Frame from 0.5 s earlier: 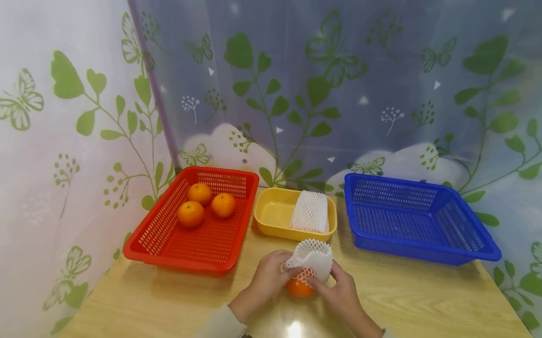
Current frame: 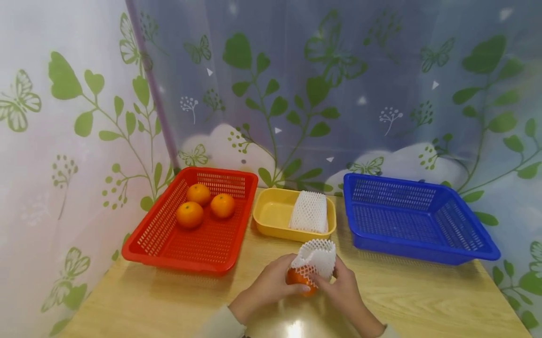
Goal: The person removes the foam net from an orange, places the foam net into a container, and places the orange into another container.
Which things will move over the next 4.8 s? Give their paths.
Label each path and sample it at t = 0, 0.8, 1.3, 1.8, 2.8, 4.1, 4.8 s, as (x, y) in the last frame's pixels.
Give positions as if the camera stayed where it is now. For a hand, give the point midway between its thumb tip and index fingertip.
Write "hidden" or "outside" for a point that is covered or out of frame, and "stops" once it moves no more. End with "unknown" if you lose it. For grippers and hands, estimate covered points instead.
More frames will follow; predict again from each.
orange: (302, 281) (303, 280) (301, 281) (301, 281) (300, 283) (297, 282) (269, 254)
white foam net: (315, 260) (325, 224) (312, 202) (304, 202) stops
left hand: (307, 268) (304, 271) (303, 272) (302, 272) (301, 273) (298, 273) (273, 248)
right hand: (313, 260) (320, 226) (312, 206) (310, 202) (304, 206) (298, 207) (285, 206)

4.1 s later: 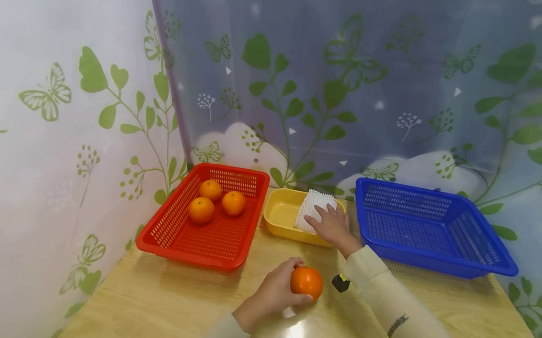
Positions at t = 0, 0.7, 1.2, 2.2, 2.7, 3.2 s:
orange: (306, 284) (280, 254) (240, 217) (221, 186) (229, 191) (232, 212)
left hand: (307, 274) (284, 248) (243, 214) (229, 182) (239, 188) (243, 196)
right hand: (309, 209) (296, 207) (270, 216) (248, 230) (249, 231) unknown

